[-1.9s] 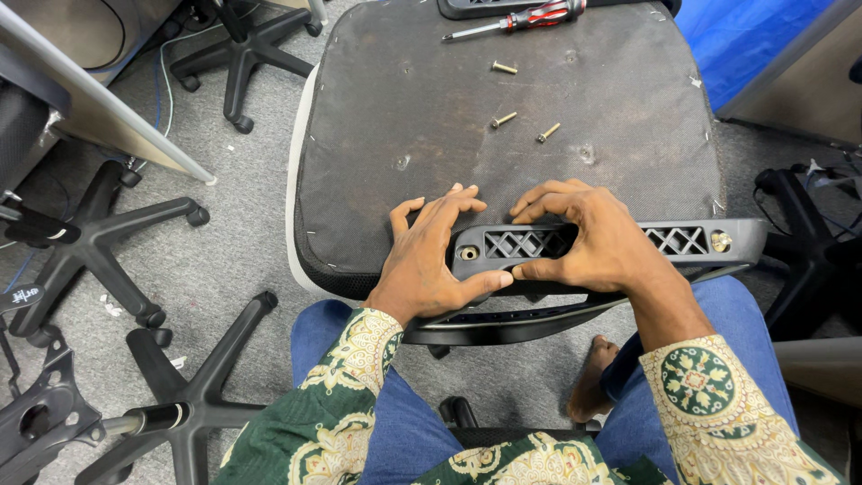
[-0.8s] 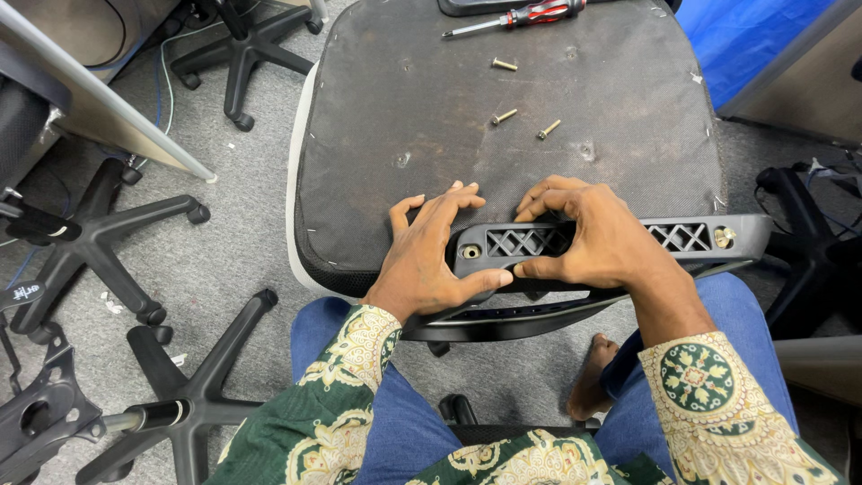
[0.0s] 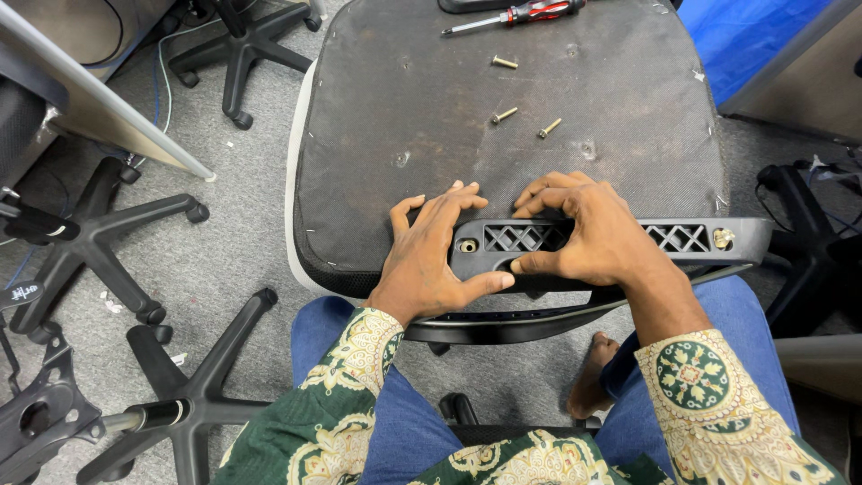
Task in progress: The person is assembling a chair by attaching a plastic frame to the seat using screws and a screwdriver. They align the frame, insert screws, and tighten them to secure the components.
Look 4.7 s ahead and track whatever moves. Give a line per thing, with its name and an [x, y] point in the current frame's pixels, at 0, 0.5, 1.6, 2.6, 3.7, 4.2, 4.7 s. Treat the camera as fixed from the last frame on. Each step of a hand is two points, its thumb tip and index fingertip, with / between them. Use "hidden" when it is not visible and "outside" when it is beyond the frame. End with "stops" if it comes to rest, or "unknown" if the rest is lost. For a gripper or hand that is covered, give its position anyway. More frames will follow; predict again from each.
black plastic armrest frame: [593, 245] [594, 246] [612, 243] [609, 242] [589, 246] stops
left hand: [509, 285]/[481, 205] [509, 287]/[482, 209] [570, 289]/[553, 216] [583, 276]/[556, 217] [459, 231]/[472, 219] [471, 230]/[478, 229] [473, 232]/[479, 231]
right hand: [522, 270]/[524, 223] [521, 271]/[524, 224] [663, 281]/[680, 211] [677, 269]/[685, 212] [520, 239]/[524, 212] [527, 233]/[526, 222] [529, 234]/[526, 223]

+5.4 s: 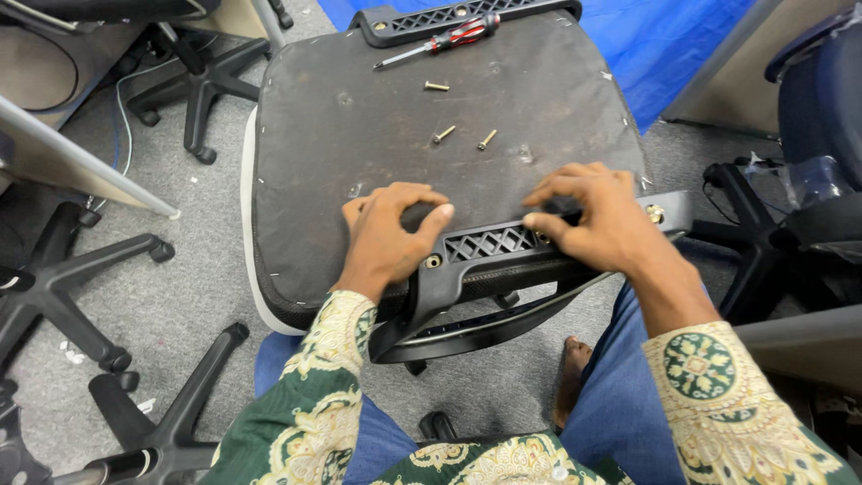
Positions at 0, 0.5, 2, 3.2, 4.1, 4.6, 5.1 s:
black plastic armrest frame: [536, 242] [545, 241] [551, 245] [545, 234] [553, 231] stops
red and black screwdriver: [443, 42] [443, 42] [443, 42] [443, 42] [443, 42] [443, 42] [463, 79]
left hand: [449, 214]/[444, 209] [639, 245]/[627, 197] [642, 247]/[628, 211] [610, 210]/[604, 183] [485, 124]/[476, 105] [462, 106]/[431, 89] [436, 117]/[442, 115]
right hand: [528, 226]/[530, 207] [656, 220]/[646, 185] [648, 218]/[644, 203] [614, 193]/[618, 175] [494, 128]/[497, 109] [487, 149]/[493, 136] [489, 151]/[491, 144]

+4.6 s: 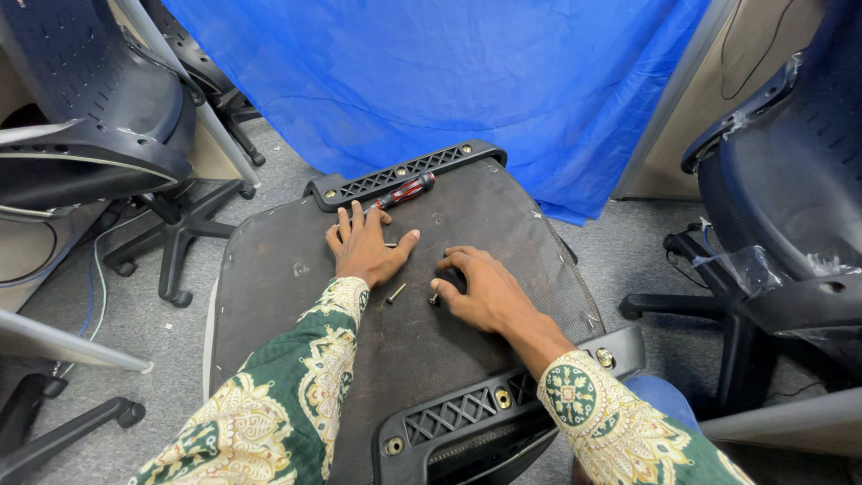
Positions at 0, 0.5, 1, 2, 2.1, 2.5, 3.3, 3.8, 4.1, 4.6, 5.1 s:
red and black screwdriver: [391, 199] [405, 227] [412, 248] [620, 260] [653, 262] [707, 274] [673, 294] [669, 326] [682, 338] [666, 330] [688, 316]
brass screw: [605, 357] [605, 357] [605, 357] [605, 357] [605, 357] [605, 357] [605, 357] [603, 352] [604, 353] [640, 407] [635, 399]
left hand: [415, 236]/[385, 220] [390, 250]/[397, 245] [388, 270]/[400, 264] [571, 301]/[547, 274] [600, 341]/[563, 284] [607, 370]/[584, 318] [614, 356]/[588, 318] [597, 323]/[587, 313] [598, 327]/[591, 315] [598, 368]/[584, 323] [597, 360]/[576, 324]
right hand: [438, 285]/[444, 266] [439, 288]/[443, 275] [444, 290]/[450, 275] [595, 243]/[577, 244] [626, 252]/[618, 239] [664, 260]/[656, 238] [615, 284]/[627, 279] [626, 305]/[656, 206] [623, 311]/[648, 208] [605, 301]/[638, 206] [643, 280]/[704, 202]

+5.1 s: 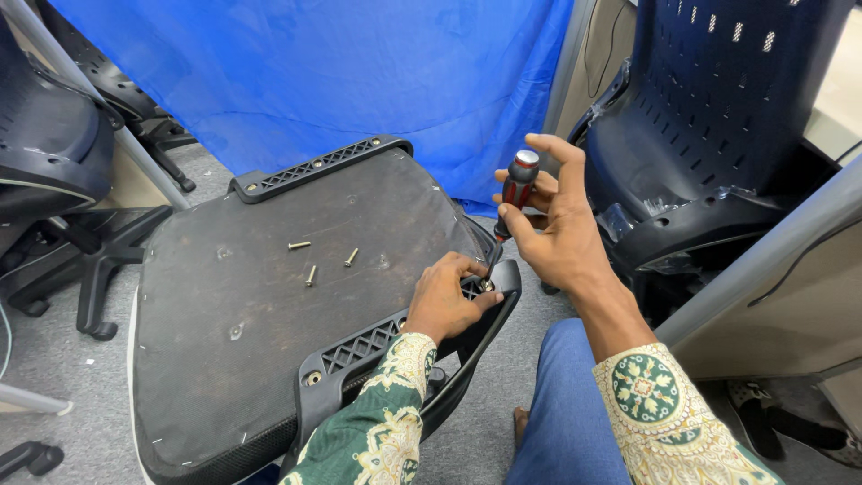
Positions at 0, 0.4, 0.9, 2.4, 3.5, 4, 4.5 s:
right hand: [505, 213]/[533, 145] [490, 217]/[498, 153] [502, 215]/[498, 148] [496, 219]/[493, 156] [492, 212]/[501, 155] [488, 216]/[505, 162] [488, 210]/[500, 168]

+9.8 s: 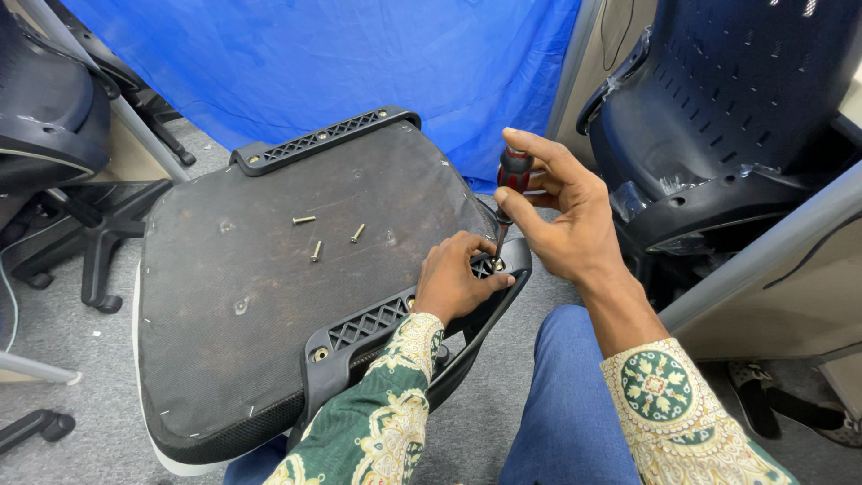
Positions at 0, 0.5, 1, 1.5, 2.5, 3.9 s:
right hand: [499, 198]/[506, 137] [503, 197]/[514, 134] [501, 196]/[513, 134] [502, 196]/[515, 133] [499, 194]/[511, 139] [518, 188]/[527, 129]

